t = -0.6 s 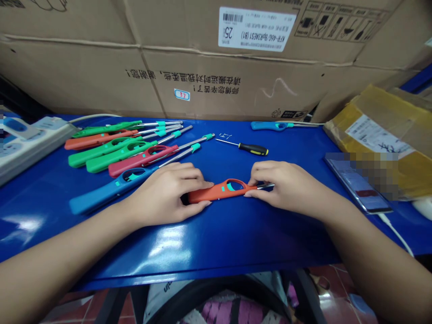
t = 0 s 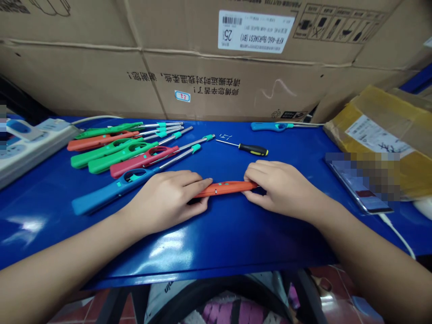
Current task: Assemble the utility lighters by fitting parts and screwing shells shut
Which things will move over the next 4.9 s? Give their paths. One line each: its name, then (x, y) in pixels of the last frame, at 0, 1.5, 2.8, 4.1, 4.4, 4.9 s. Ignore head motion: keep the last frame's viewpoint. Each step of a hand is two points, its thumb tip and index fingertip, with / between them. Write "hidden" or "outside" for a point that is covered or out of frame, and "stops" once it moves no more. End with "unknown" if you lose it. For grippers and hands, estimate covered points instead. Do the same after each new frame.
orange utility lighter: (226, 188) (216, 171) (221, 172) (226, 178) (227, 180) (237, 185)
left hand: (207, 196)/(214, 182) (212, 159)/(220, 180) (207, 178)/(208, 169) (216, 181)/(214, 188) (219, 189)/(220, 184) (216, 189)/(222, 178)
right hand: (246, 190)/(253, 188) (227, 179)/(222, 169) (239, 178)/(236, 176) (228, 187)/(233, 182) (230, 187)/(241, 188) (254, 153)/(251, 145)

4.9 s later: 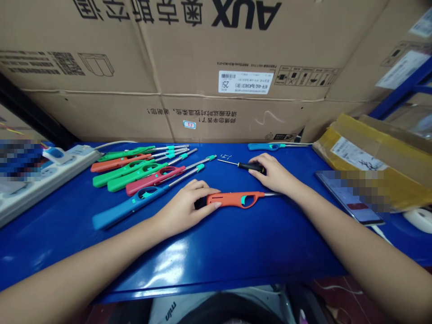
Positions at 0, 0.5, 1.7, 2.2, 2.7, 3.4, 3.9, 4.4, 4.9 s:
orange utility lighter: (238, 199) (237, 200) (241, 207) (241, 207) (241, 207) (241, 207) (239, 208) stops
black and yellow screwdriver: (244, 167) (257, 157) (252, 169) (250, 172) (248, 173) (245, 180) (234, 182) (232, 191) (229, 194)
left hand: (219, 203)/(224, 193) (217, 207)/(221, 196) (224, 208)/(222, 192) (217, 195)/(217, 196) (218, 199)/(217, 198) (219, 204)/(220, 205) (223, 224)/(229, 206) (227, 228)/(230, 212) (227, 227)/(231, 211)
right hand: (251, 170)/(249, 164) (264, 163)/(265, 161) (267, 158)/(265, 162) (258, 158)/(259, 160) (260, 157)/(261, 161) (256, 171)/(257, 169) (237, 155)/(246, 157) (232, 172)/(242, 172) (228, 180)/(237, 178)

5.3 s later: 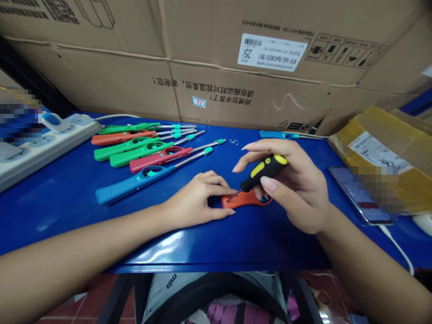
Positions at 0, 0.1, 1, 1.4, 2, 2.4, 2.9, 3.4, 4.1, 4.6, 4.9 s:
right hand: (256, 178)/(245, 149) (252, 185)/(247, 146) (259, 173)/(255, 152) (263, 173)/(253, 133) (258, 185)/(249, 148) (258, 186)/(249, 140) (246, 197)/(245, 158) (261, 179)/(245, 140) (253, 179)/(236, 151) (247, 180)/(247, 150) (251, 180)/(242, 153)

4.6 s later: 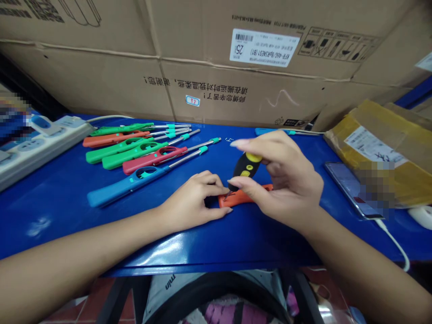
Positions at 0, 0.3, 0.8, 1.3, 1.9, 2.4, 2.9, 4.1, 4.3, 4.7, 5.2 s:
orange utility lighter: (242, 197) (242, 198) (240, 199) (246, 196) (242, 198) (240, 200) (243, 193) (221, 170) (217, 173) (213, 170) (218, 180)
black and yellow screwdriver: (242, 170) (243, 171) (244, 173) (244, 173) (249, 172) (241, 173) (247, 166) (240, 156) stops
left hand: (231, 209)/(233, 199) (231, 208)/(234, 198) (231, 209)/(233, 199) (231, 208)/(234, 199) (231, 207)/(235, 197) (230, 206)/(230, 202) (224, 206)/(229, 193) (205, 175)/(212, 181) (210, 172)/(210, 187) (216, 171)/(203, 185) (222, 183)/(211, 195)
right hand: (238, 179)/(234, 148) (241, 179)/(228, 151) (238, 188)/(230, 156) (250, 181)/(228, 142) (239, 184)/(232, 149) (238, 184)/(221, 155) (254, 167)/(248, 140) (274, 167)/(274, 172) (276, 169)/(274, 170) (277, 165)/(270, 168) (252, 187)/(250, 190)

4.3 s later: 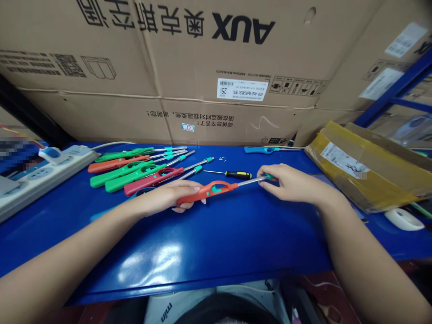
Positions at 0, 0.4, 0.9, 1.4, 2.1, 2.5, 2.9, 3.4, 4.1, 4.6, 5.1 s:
orange utility lighter: (211, 190) (207, 188) (212, 196) (213, 198) (211, 196) (210, 177) (242, 156) (267, 156) stops
black and yellow screwdriver: (232, 174) (232, 174) (232, 174) (232, 174) (232, 174) (232, 174) (235, 175) (239, 183) (237, 179) (241, 176) (252, 174)
blue utility lighter: (134, 197) (134, 197) (134, 197) (134, 197) (134, 197) (134, 197) (134, 197) (134, 197) (164, 186) (162, 202) (237, 216)
left hand: (205, 189)/(205, 203) (210, 188)/(200, 201) (216, 198)/(207, 210) (219, 199)/(210, 211) (216, 198)/(208, 208) (205, 174)/(207, 191) (239, 158)/(243, 152) (265, 161)/(265, 154) (176, 188)/(166, 181) (162, 205)/(168, 194) (229, 224)/(241, 213)
right hand: (262, 183)/(261, 184) (261, 180)/(257, 183) (242, 201)/(241, 203) (237, 202)/(231, 200) (230, 199)/(226, 200) (252, 167)/(267, 136) (239, 182)/(235, 175) (238, 185)/(236, 179) (240, 190)/(240, 183) (244, 184)/(243, 179) (259, 181)/(257, 176)

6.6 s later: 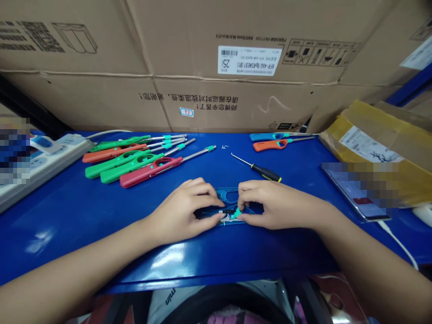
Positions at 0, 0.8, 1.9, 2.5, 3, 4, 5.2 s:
teal lighter trigger: (236, 214) (244, 194) (252, 190) (250, 181) (253, 181) (248, 183) (248, 179)
metal lighter tube with wired igniter: hidden (258, 215) (251, 203) (248, 196) stops
clear lighter fuel tank: hidden (210, 216) (210, 216) (209, 216) (213, 223) (209, 204) (219, 200)
left hand: (222, 215)/(227, 209) (220, 205)/(225, 203) (215, 223)/(213, 209) (214, 221)/(213, 214) (215, 237)/(211, 220) (209, 207)/(208, 203) (219, 223)/(222, 214)
right hand: (242, 217)/(245, 217) (249, 190)/(247, 188) (265, 204)/(266, 210) (253, 187)/(258, 188) (253, 184)/(254, 180) (250, 185)/(248, 183) (255, 183)/(249, 179)

